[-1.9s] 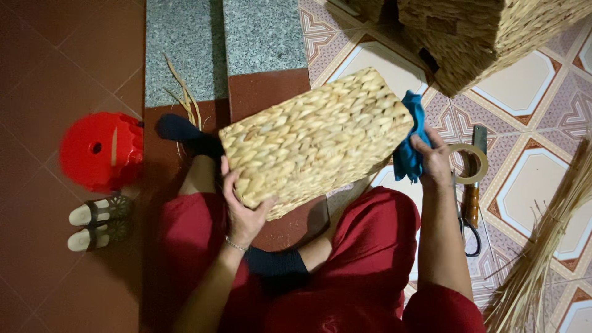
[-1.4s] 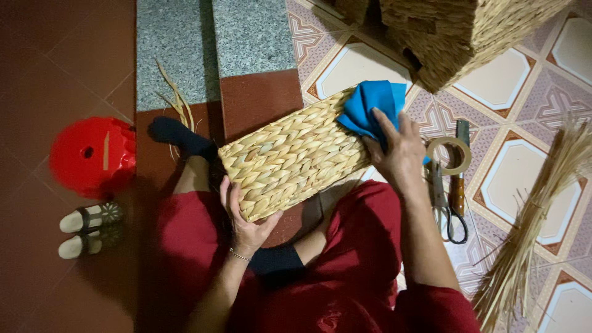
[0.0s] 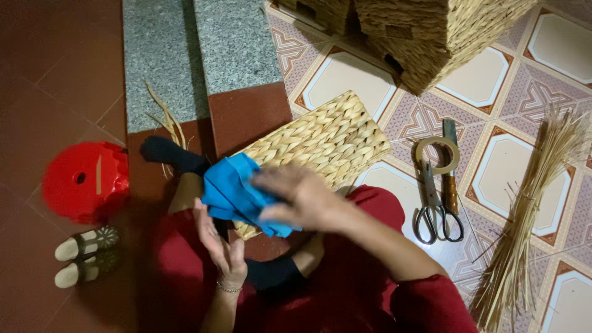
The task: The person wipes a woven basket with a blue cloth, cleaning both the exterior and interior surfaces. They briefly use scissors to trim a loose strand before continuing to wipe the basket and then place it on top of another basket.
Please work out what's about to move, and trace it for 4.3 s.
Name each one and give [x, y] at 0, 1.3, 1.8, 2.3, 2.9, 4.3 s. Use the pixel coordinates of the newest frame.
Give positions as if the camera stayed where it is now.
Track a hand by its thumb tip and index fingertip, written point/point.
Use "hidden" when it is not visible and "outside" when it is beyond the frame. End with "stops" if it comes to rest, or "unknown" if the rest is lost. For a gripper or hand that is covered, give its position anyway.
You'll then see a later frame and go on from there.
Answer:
small woven basket: [310, 153] [311, 151] [312, 150] [312, 149] [295, 170] [291, 150]
blue cloth: [239, 192] [262, 193] [263, 192] [245, 184] [327, 122] [354, 95]
left hand: [242, 238]/[204, 207] [274, 221]/[248, 190] [277, 220]/[249, 190] [278, 226]/[222, 192] [271, 224]/[223, 193] [268, 196]/[233, 160]
right hand: [266, 221]/[257, 181] [375, 51]/[371, 50] [328, 50]/[325, 38] [261, 239]/[256, 194] [342, 156]/[340, 135] [358, 123]/[360, 99]

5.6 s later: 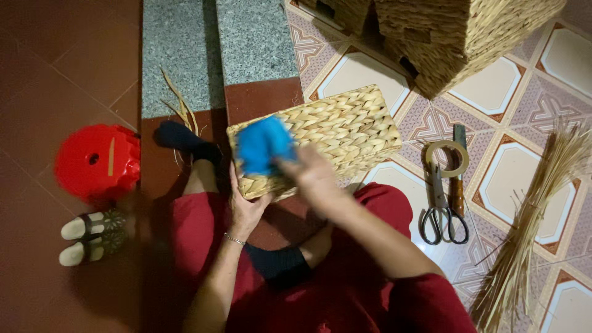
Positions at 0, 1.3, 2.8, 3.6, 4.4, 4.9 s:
small woven basket: [319, 139] [313, 138] [314, 142] [320, 139] [323, 134] [330, 132]
blue cloth: [265, 145] [411, 132] [351, 162] [333, 173] [343, 172] [251, 158]
left hand: [272, 194]/[236, 166] [283, 196]/[246, 163] [294, 208]/[257, 175] [299, 203]/[257, 175] [310, 199]/[267, 172] [312, 194]/[284, 172]
right hand: [294, 170]/[277, 157] [408, 137]/[416, 125] [357, 198]/[360, 160] [339, 208]/[333, 175] [361, 213]/[344, 174] [278, 179]/[252, 161]

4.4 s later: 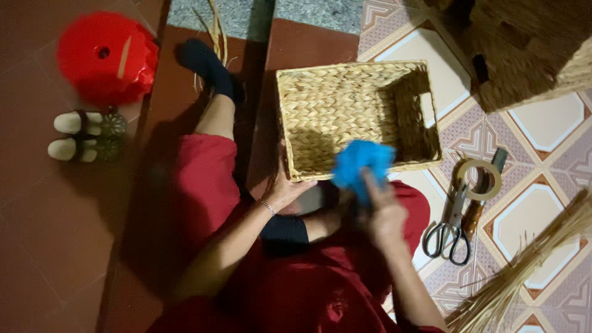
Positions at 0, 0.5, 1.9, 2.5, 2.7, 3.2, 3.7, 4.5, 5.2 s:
small woven basket: [356, 118] [363, 118] [337, 130] [322, 130] [319, 129] [314, 130] [409, 127] [507, 202] [529, 196]
blue cloth: [363, 166] [272, 120] [407, 64] [427, 196] [424, 216] [450, 238] [441, 276] [444, 280] [429, 222]
left hand: [318, 181]/[283, 138] [321, 176]/[300, 144] [304, 187]/[290, 156] [257, 168]/[247, 145] [265, 170]/[261, 147] [245, 171]/[253, 140] [306, 150]/[308, 105] [464, 193]/[456, 152] [426, 121]/[422, 113]
right hand: [365, 212]/[364, 171] [294, 151]/[272, 123] [399, 95]/[412, 65] [426, 204]/[430, 188] [416, 220]/[432, 206] [431, 244]/[467, 245] [427, 274]/[457, 288] [431, 277]/[459, 291] [411, 231]/[432, 225]

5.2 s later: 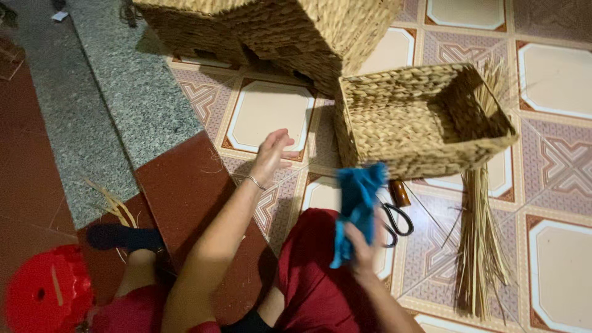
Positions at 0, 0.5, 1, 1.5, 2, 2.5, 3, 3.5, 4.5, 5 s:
blue cloth: [358, 205] [292, 152] [296, 158] [293, 161] [294, 157] [292, 143] [318, 143] [263, 138] [220, 152] [225, 113]
large woven basket: [310, 23] [310, 23] [317, 20] [282, 13] [213, 19] [181, 130] [206, 178] [186, 189] [196, 183] [190, 178]
left hand: [285, 136]/[286, 129] [280, 59]/[290, 66] [276, 14]/[276, 24] outside [179, 45]/[199, 36] [104, 211]/[118, 192] [141, 255]/[160, 237] [155, 266]/[146, 260] [155, 258]/[159, 241] [181, 259]/[163, 252]
right hand: [349, 226]/[364, 204] [291, 146]/[287, 144] [294, 158]/[287, 156] [293, 160]/[288, 159] [294, 155]/[291, 151] [293, 141]/[284, 143] [310, 144]/[317, 138] [273, 161]/[273, 131] [250, 165]/[220, 151] [242, 127]/[229, 111]

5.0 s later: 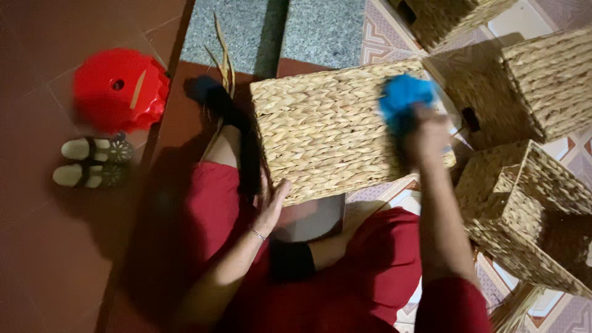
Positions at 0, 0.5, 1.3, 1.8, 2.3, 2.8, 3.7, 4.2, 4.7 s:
blue cloth: [406, 100] [244, 137] [437, 141] [436, 143] [436, 141] [265, 149] [242, 122] [389, 115] [402, 157]
large woven basket: [347, 130] [347, 129] [340, 132] [336, 134] [337, 130] [345, 131] [354, 126] [344, 133] [340, 136]
left hand: [285, 181]/[264, 159] [289, 195]/[263, 162] [328, 171]/[325, 169] [320, 168]/[320, 171] [324, 177]/[330, 173] [274, 189]/[260, 169] [295, 194]/[262, 160] [277, 187]/[258, 167] [257, 183]/[262, 168]
right hand: [407, 121]/[410, 101] [259, 165]/[249, 145] [425, 167]/[441, 149] [424, 175]/[439, 151] [424, 175]/[440, 152] [285, 172]/[277, 156] [270, 135]/[260, 123] [394, 143]/[394, 120] [404, 185]/[404, 172]

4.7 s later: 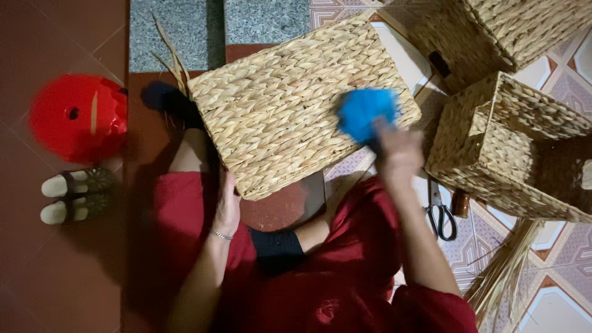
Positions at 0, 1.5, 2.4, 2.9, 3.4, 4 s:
blue cloth: [367, 113] [315, 149] [446, 98] [334, 62] [409, 50] [235, 132]
large woven basket: [302, 106] [305, 105] [313, 118] [307, 95] [312, 86] [323, 83]
left hand: [224, 175]/[231, 158] [227, 175]/[228, 161] [217, 181]/[227, 167] [234, 158]/[224, 147] [240, 157]/[217, 133] [222, 155]/[221, 138]
right hand: [375, 141]/[371, 128] [342, 176]/[328, 153] [445, 101]/[447, 91] [345, 102]/[336, 84] [389, 74]/[407, 71] [266, 168]/[251, 138]

